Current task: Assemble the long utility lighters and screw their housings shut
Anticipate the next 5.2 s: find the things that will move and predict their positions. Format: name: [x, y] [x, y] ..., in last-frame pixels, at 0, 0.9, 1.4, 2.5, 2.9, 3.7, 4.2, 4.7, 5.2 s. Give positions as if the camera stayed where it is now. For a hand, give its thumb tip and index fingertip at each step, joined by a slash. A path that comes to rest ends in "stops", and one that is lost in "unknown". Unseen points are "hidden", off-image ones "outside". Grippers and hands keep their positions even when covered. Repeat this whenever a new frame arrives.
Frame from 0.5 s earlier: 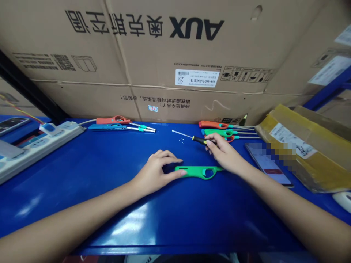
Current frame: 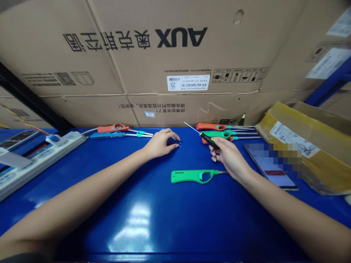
black and yellow screwdriver: [204, 136] [200, 142] [197, 152] [207, 157] [207, 157] [207, 157] [206, 158] [204, 155] [205, 155]
left hand: [178, 145]/[179, 141] [180, 155]/[176, 155] [180, 168]/[176, 163] [183, 176]/[176, 174] [183, 177]/[177, 175] [182, 178]/[177, 175] [181, 178]/[176, 176] [179, 177]/[176, 175] [179, 179]/[178, 170]
right hand: [210, 138]/[208, 143] [208, 141]/[207, 145] [202, 146]/[206, 153] [211, 142]/[212, 149] [210, 143]/[211, 150] [211, 143]/[210, 151] [208, 148]/[210, 144] [207, 150]/[209, 143] [207, 147]/[210, 143]

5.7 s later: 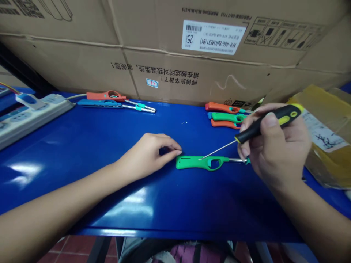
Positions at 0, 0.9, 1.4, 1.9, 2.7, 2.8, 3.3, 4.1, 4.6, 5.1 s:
black and yellow screwdriver: [247, 134] [212, 140] [211, 144] [209, 145] [206, 150] [204, 148] [204, 150] [212, 157] [210, 152] [204, 154]
tiny silver screw: [200, 159] [180, 164] [181, 170] [181, 169] hidden hidden hidden hidden hidden hidden
left hand: [183, 154]/[184, 153] [184, 172]/[184, 162] [187, 178]/[185, 165] stops
right hand: [260, 114]/[260, 113] [216, 120]/[222, 122] [211, 125]/[218, 127] [209, 130]/[215, 129] [205, 141]/[215, 114] [211, 140]/[208, 113] [210, 149]/[210, 114] [207, 154]/[213, 133] [211, 149]/[208, 126] [211, 157]/[222, 117]

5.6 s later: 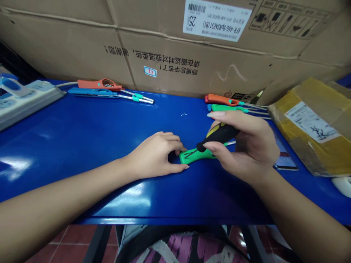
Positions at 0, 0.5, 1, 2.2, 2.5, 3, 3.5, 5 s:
black and yellow screwdriver: [209, 141] [205, 139] [206, 141] [204, 146] [206, 143] [209, 140] [204, 144] [204, 140]
green utility lighter: [202, 154] [202, 153] [203, 154] [192, 156] [200, 156] stops
right hand: [205, 148]/[219, 114] [213, 143]/[211, 104] [219, 139]/[212, 109] [198, 161]/[200, 131] [206, 151]/[208, 121] [207, 146]/[208, 115] [206, 153]/[204, 123] [203, 143]/[194, 121]

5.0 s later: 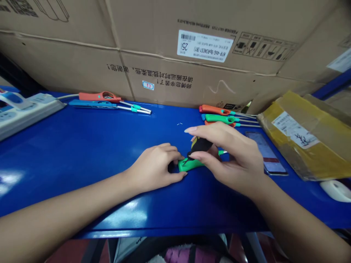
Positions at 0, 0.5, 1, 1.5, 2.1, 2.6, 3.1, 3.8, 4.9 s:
black and yellow screwdriver: [196, 150] [197, 148] [191, 150] [189, 153] [216, 126] [187, 137] stops
green utility lighter: [194, 164] [195, 161] [196, 161] [196, 162] [195, 163] [192, 166] [179, 142] [183, 155] [184, 151]
left hand: [186, 171]/[181, 165] [186, 171]/[178, 166] [186, 172]/[178, 167] [186, 172]/[179, 166] [171, 171]/[172, 160] [186, 173]/[186, 161] [172, 149]/[172, 143] [179, 162]/[178, 158] [184, 155]/[175, 161]
right hand: [195, 152]/[186, 133] [196, 152]/[190, 127] [197, 152]/[185, 127] [197, 153]/[186, 127] [229, 115]/[244, 107] [193, 141]/[188, 136] [224, 144]/[220, 137] [207, 154]/[202, 147] [211, 152]/[207, 145]

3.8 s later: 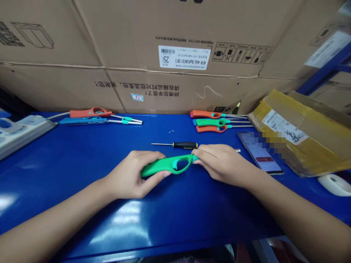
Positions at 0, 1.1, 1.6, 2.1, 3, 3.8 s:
green utility lighter: [172, 164] [173, 160] [171, 162] [169, 158] [174, 173] [175, 178]
left hand: [168, 173]/[168, 169] [172, 166]/[165, 172] [170, 168]/[164, 173] [165, 168]/[164, 165] [178, 180]/[180, 172] [180, 184]/[174, 177]
right hand: [197, 161]/[192, 154] [200, 159]/[197, 152] [197, 162]/[193, 157] [205, 157]/[200, 151] [196, 171]/[190, 167] [193, 176]/[188, 179]

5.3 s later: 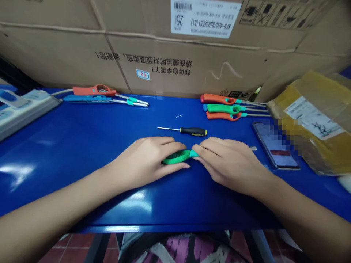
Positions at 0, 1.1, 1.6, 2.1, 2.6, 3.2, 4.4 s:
green utility lighter: [175, 157] [232, 105] [223, 106] stops
blue lighter housing top half: [88, 99] [88, 99] [88, 99] [100, 100] [104, 126] [186, 166] [185, 138]
blue lighter housing bottom half: [88, 101] [88, 101] [88, 101] [100, 102] [103, 128] [188, 174] [182, 173]
metal lighter nozzle with teal collar and trigger: [130, 103] [130, 103] [130, 103] [128, 105] [172, 158] [226, 173] [197, 165]
left hand: [186, 166]/[185, 152] [233, 105]/[226, 101] [127, 100]/[133, 92] [117, 100]/[113, 104] [147, 152]/[150, 157] [174, 180]/[182, 159] [178, 166]/[175, 163]
right hand: [200, 155]/[195, 149] [191, 171]/[186, 171] [194, 167]/[189, 169] [193, 167]/[190, 170] [193, 168]/[194, 161] [235, 175]/[243, 176] [196, 165]/[208, 168]

